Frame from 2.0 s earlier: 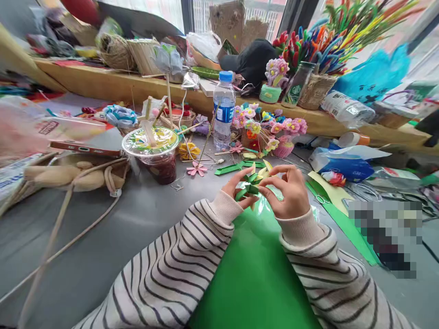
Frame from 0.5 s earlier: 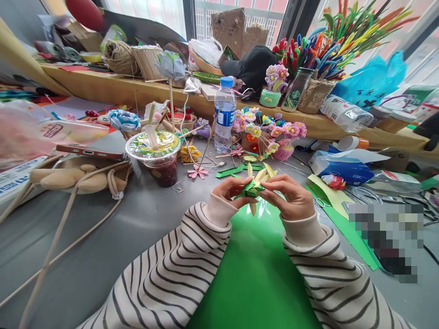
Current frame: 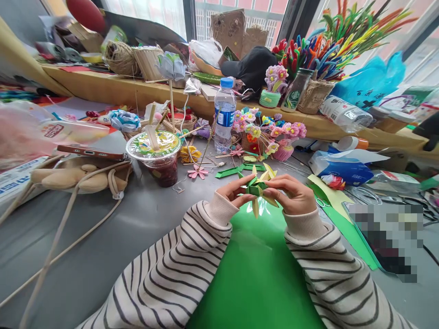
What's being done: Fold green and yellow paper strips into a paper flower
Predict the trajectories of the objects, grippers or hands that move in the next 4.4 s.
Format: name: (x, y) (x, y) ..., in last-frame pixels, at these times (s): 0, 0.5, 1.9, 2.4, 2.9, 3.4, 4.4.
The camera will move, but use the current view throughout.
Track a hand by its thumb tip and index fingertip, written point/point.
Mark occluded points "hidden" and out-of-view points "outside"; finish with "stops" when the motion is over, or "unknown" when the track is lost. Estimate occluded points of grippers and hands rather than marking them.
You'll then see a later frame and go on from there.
green and yellow paper flower: (258, 188) (258, 191) (252, 184) (252, 189) (253, 187) (252, 183) (253, 179)
left hand: (256, 197)/(255, 176) (254, 197)/(255, 180) (255, 194)/(244, 179) (248, 185)/(242, 174) (248, 186)/(238, 182) (257, 193)/(252, 197) (256, 191)/(248, 194)
right hand: (265, 190)/(263, 184) (266, 195)/(265, 188) (264, 194)/(261, 188) (258, 196)/(261, 196) (260, 192)/(264, 192) (259, 193)/(261, 190) (257, 192)/(256, 191)

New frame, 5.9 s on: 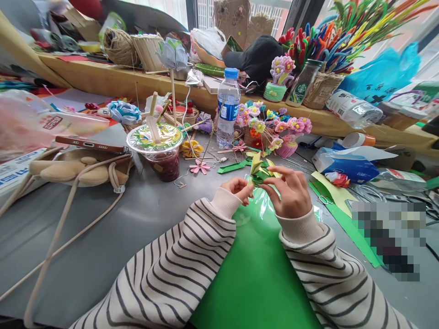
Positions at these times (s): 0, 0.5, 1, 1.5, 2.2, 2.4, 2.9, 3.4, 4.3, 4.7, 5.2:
green and yellow paper flower: (259, 173) (260, 176) (260, 175) (256, 174) (257, 173) (257, 173) (256, 173) (253, 173) (260, 174) (262, 175) (268, 177)
left hand: (257, 184)/(251, 189) (256, 183)/(252, 190) (256, 184)/(252, 191) (250, 177)/(251, 184) (252, 186)/(255, 181) (250, 186)/(255, 185) (252, 186)/(252, 184) (259, 189)/(250, 180) (258, 188)/(254, 186) (259, 188)/(257, 191) (251, 180)/(257, 185)
right hand: (265, 185)/(265, 183) (265, 185)/(267, 184) (271, 185)/(274, 184) (262, 188)/(261, 185) (264, 189)/(262, 188) (263, 189)/(261, 184) (263, 188)/(261, 187) (266, 187)/(263, 177) (269, 188)/(268, 185) (270, 185)/(269, 182) (274, 181)/(274, 178)

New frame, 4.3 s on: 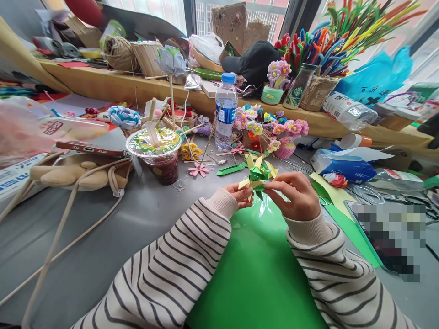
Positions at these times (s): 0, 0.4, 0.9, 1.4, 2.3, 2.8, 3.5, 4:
left hand: (256, 190)/(252, 188) (257, 190)/(255, 193) (249, 182)/(255, 187) (257, 193)/(251, 193) (261, 196)/(251, 193) (260, 195)/(253, 193) (263, 197)/(255, 196) (262, 198)/(256, 198)
right hand: (267, 189)/(266, 187) (268, 187)/(266, 184) (271, 183)/(271, 180) (258, 193)/(259, 184) (259, 189)/(262, 188) (263, 185)/(265, 187) stops

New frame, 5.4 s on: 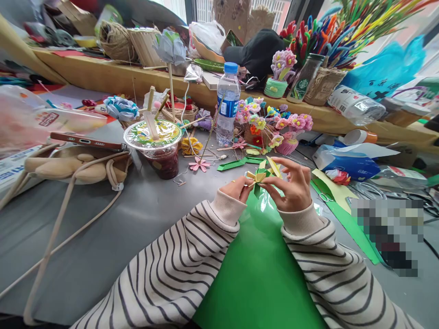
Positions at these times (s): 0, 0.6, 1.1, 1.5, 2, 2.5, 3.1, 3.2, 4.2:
green and yellow paper flower: (261, 177) (262, 176) (263, 176) (263, 172) (261, 180) (262, 183) (262, 188) (262, 188) (257, 176)
left hand: (254, 187)/(253, 185) (255, 187)/(255, 189) (259, 193)/(258, 191) (254, 179)/(248, 180) (261, 191)/(254, 171) (261, 195)/(260, 174) (261, 196)/(262, 175) (261, 197)/(262, 176) (256, 186)/(256, 168)
right hand: (263, 184)/(263, 183) (267, 179)/(269, 178) (269, 180)/(269, 180) (263, 187)/(273, 158) (266, 189)/(266, 171) (270, 195)/(271, 173) (270, 193)/(271, 183) (269, 194)/(271, 184) (265, 185)/(262, 170)

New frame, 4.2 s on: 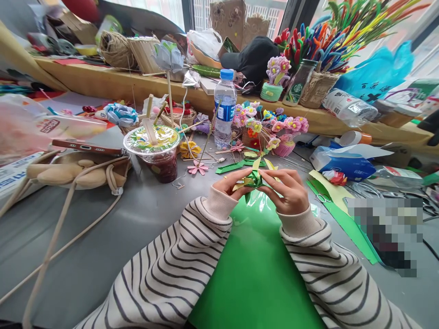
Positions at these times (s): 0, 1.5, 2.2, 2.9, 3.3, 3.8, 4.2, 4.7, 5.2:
green and yellow paper flower: (254, 178) (256, 179) (252, 178) (248, 176) (249, 176) (250, 176) (248, 177) (246, 176) (244, 177)
left hand: (253, 189)/(253, 171) (253, 185)/(236, 178) (251, 182)/(243, 186) (254, 183)/(254, 185) (252, 183)/(250, 185) (250, 182)/(247, 187) (249, 182)/(245, 188) (251, 184)/(247, 186) (255, 188)/(250, 186)
right hand: (262, 187)/(259, 172) (272, 177)/(268, 175) (263, 182)/(265, 181) (257, 190)/(257, 185) (255, 192)/(253, 189) (254, 194)/(251, 188) (252, 194)/(249, 190) (256, 193)/(248, 187) (258, 193)/(250, 188)

